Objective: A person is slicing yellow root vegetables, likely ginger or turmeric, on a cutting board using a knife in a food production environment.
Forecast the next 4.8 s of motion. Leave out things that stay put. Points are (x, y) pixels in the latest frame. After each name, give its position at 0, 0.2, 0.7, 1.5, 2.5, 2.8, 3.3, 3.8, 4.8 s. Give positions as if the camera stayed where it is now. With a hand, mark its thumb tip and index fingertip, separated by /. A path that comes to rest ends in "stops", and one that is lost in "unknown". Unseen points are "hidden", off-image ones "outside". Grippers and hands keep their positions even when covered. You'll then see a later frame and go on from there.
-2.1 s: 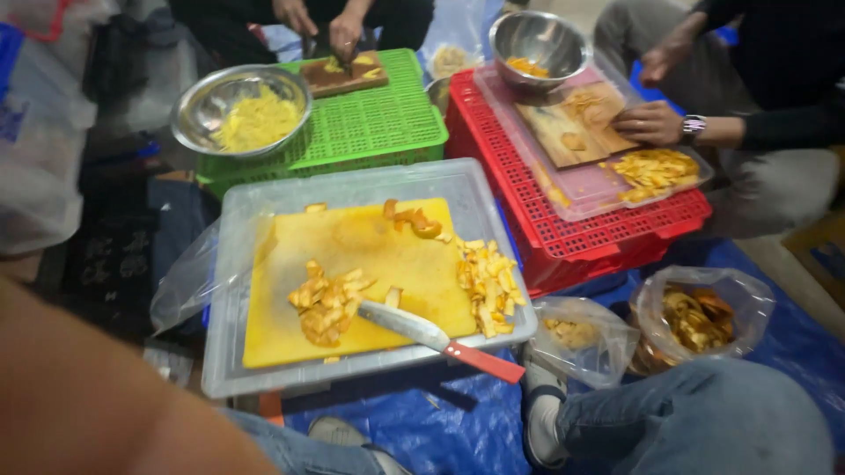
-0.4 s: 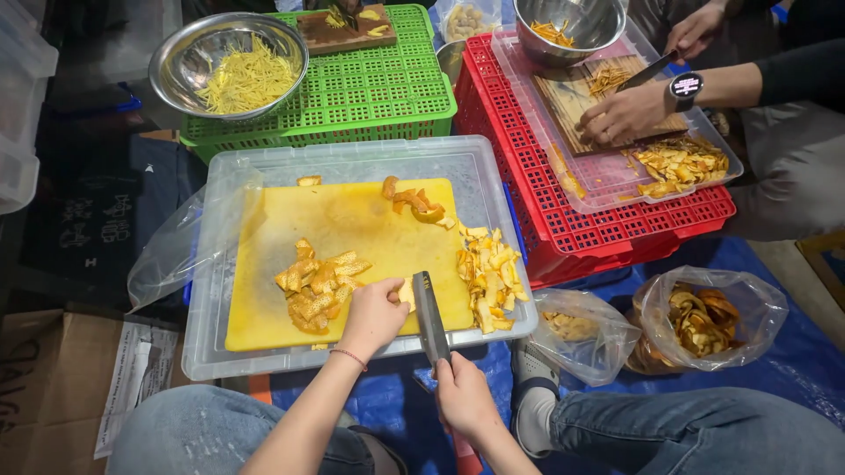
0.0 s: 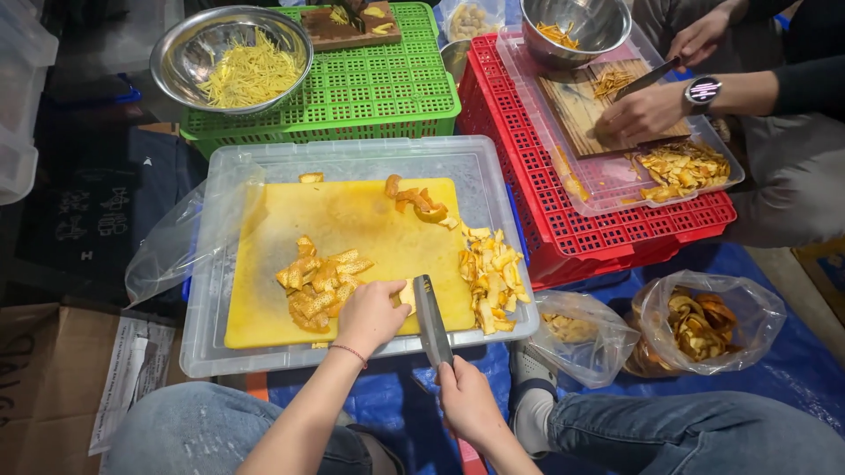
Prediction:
knife with red handle: (441, 359) (442, 357) (436, 355) (432, 358) (428, 359) (424, 362) (434, 364) (512, 351) (446, 370)
pale yellow peel strip: (408, 297) (407, 296) (406, 296) (406, 298) (405, 306) (405, 304) (401, 300) (415, 322) (411, 309)
left hand: (405, 305)/(406, 285) (410, 304)/(406, 287) (409, 305)/(405, 288) (400, 298)/(401, 297) (401, 307)/(402, 307) (400, 302)/(402, 305) (403, 297)/(398, 289) (465, 260)/(466, 252) (406, 312)/(405, 298)
right hand: (445, 364)/(442, 387) (443, 362)/(442, 386) (437, 357)/(435, 378) (433, 358)/(433, 380) (432, 370)/(440, 389) (430, 371)/(436, 392) (439, 379)/(452, 401) (517, 355)/(509, 382) (452, 378)/(451, 402)

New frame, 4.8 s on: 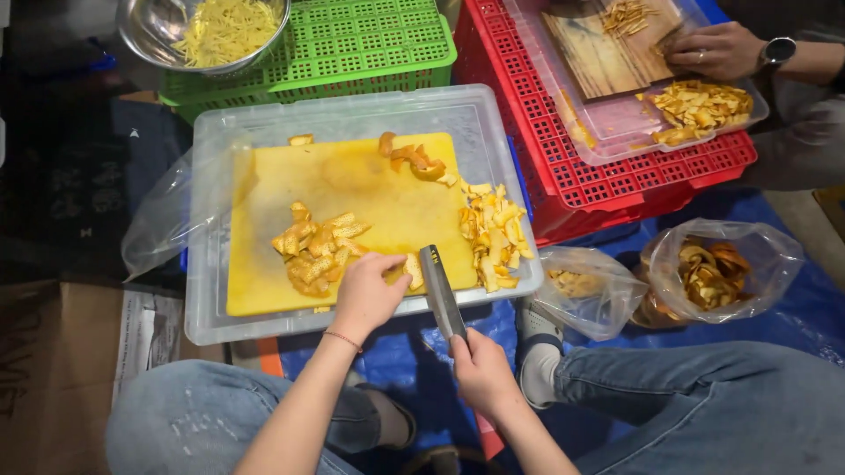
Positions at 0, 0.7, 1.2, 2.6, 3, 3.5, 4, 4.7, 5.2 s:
knife with red handle: (453, 330) (447, 332) (442, 328) (434, 323) (432, 326) (432, 327) (433, 328) (432, 327) (432, 335)
left hand: (407, 274)/(406, 260) (411, 279)/(409, 266) (410, 280)/(409, 267) (408, 279)/(406, 267) (407, 279)/(406, 265) (402, 276)/(402, 267) (399, 274)/(402, 277) stops
right hand: (456, 338)/(457, 360) (450, 338)/(447, 357) (443, 331)/(442, 352) (434, 326)/(437, 347) (436, 334)/(438, 353) (435, 332)/(436, 353) (434, 333)/(438, 354) (435, 332)/(437, 353) (436, 340)/(440, 362)

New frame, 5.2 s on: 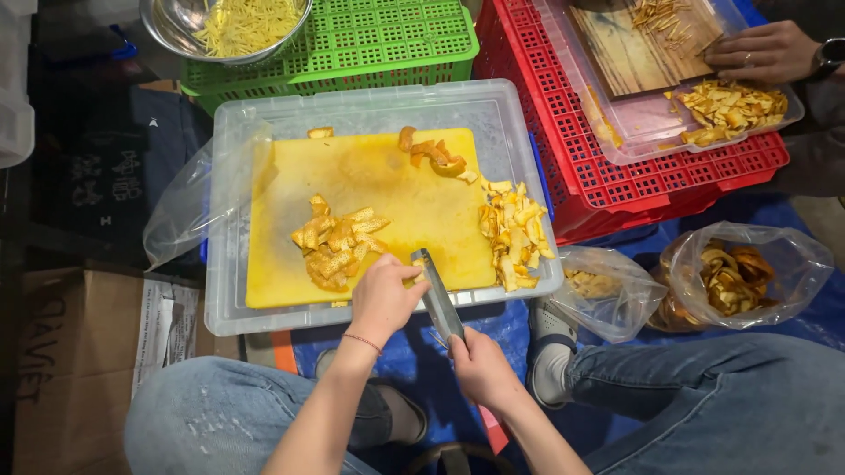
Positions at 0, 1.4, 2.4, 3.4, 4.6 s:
knife with red handle: (450, 331) (493, 324) (481, 314) (488, 312) (479, 328)
pale yellow peel strip: (417, 272) (430, 260) hidden hidden hidden
orange-yellow peel strip: hidden hidden hidden (430, 151) (433, 264)
left hand: (429, 279)/(424, 272) (425, 279)/(427, 245) (380, 244)/(384, 227) (430, 164)/(431, 146) (417, 268)/(430, 265)
right hand: (454, 336)/(458, 359) (491, 335)/(495, 352) (481, 324)/(487, 337) (486, 322)/(489, 334) (481, 342)/(489, 355)

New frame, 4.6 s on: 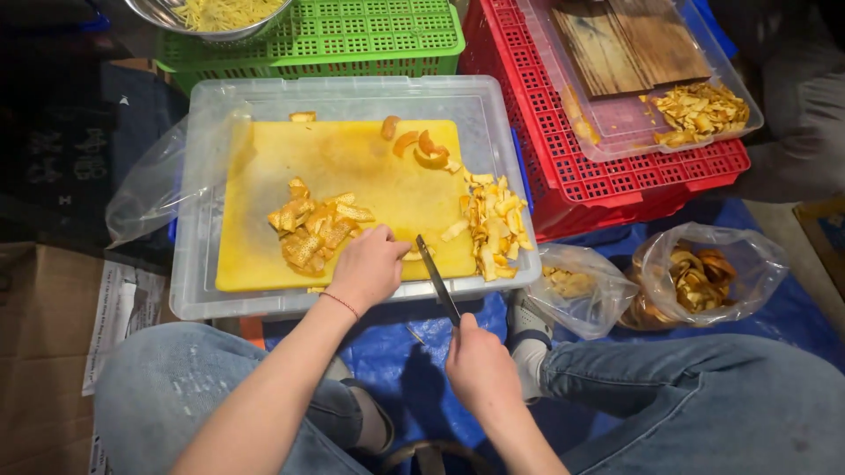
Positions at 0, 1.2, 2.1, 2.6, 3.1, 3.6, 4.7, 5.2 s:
knife with red handle: (454, 318) (466, 319) (443, 328) (443, 329) (441, 325) (436, 332) (438, 321) (444, 313)
left hand: (394, 257)/(407, 255) (413, 261)/(402, 256) (404, 262)/(410, 274) (407, 261)/(411, 272) (406, 265)/(412, 269) (406, 263)/(409, 280) (413, 260)/(412, 261) (410, 242)/(409, 233)
right hand: (456, 332)/(464, 345) (464, 330)/(476, 352) (439, 331)/(437, 349) (443, 336)/(440, 353) (439, 329)/(436, 347) (435, 338)/(429, 358) (437, 329)/(444, 350) (446, 325)/(457, 345)

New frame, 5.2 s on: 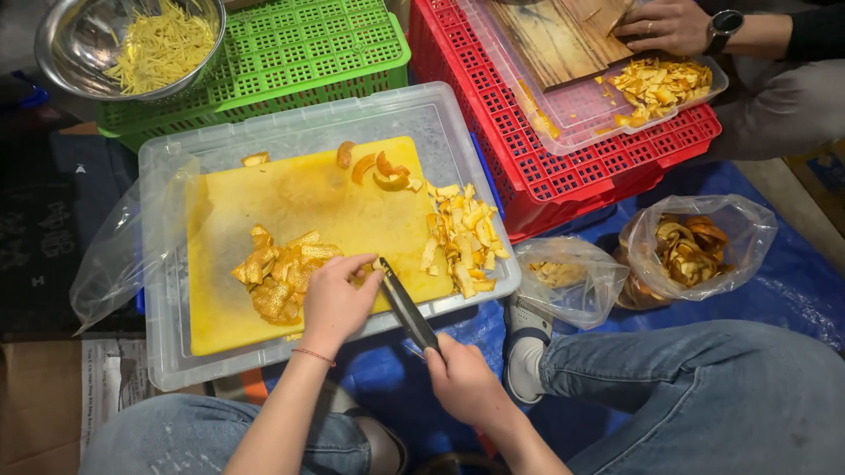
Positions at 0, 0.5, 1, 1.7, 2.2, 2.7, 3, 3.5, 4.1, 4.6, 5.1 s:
knife with red handle: (425, 338) (515, 312) (443, 341) (466, 326) (457, 333) (450, 338) (465, 333) (432, 349) (431, 346) (427, 332) (421, 340)
orange-yellow peel strip: (375, 269) (425, 249) hidden hidden hidden hidden hidden hidden hidden hidden hidden
curved orange peel piece: (345, 154) (345, 154) (345, 154) (345, 154) (344, 151) (385, 224) (393, 279) (394, 276) (391, 277) stops
left hand: (379, 271)/(378, 260) (433, 249)/(416, 229) (384, 285)/(386, 280) (339, 283)/(343, 276) (351, 161)/(336, 159) (376, 227)/(386, 223) (376, 288)/(381, 272) (387, 285)/(395, 275) (384, 282)/(393, 269) (387, 278)/(393, 273) (387, 280)/(390, 275)
right hand: (429, 349)/(443, 368) (512, 320)/(516, 343) (445, 350)/(455, 367) (469, 337)/(478, 355) unknown

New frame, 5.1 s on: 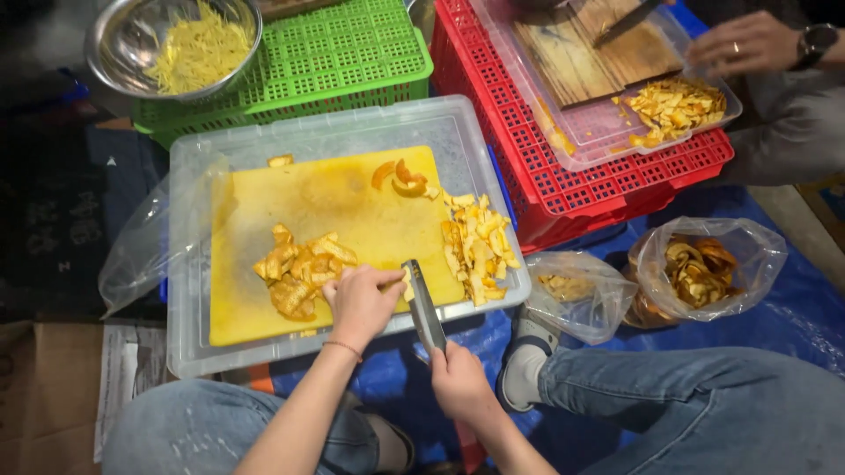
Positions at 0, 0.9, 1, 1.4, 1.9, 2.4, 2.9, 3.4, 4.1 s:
knife with red handle: (433, 343) (513, 339) (498, 342) (466, 336) (462, 348) (448, 349) (446, 349) (444, 339) (442, 337)
curved orange peel piece: (407, 284) (423, 312) (422, 294) (417, 288) (410, 280) stops
left hand: (404, 281)/(406, 277) (425, 260)/(435, 227) (429, 287)/(428, 257) (425, 287)/(422, 279) (402, 283)/(404, 273) (404, 285)/(408, 274) (409, 284)/(410, 272) (407, 286)/(409, 275) (398, 279)/(411, 278)
right hand: (436, 347)/(441, 371) (511, 343)/(502, 361) (495, 348)/(493, 366) (471, 356)/(473, 360) (461, 354)/(460, 376) (448, 352)/(448, 375) (446, 356)/(443, 377) (444, 342)/(438, 362) (440, 337)/(438, 359)

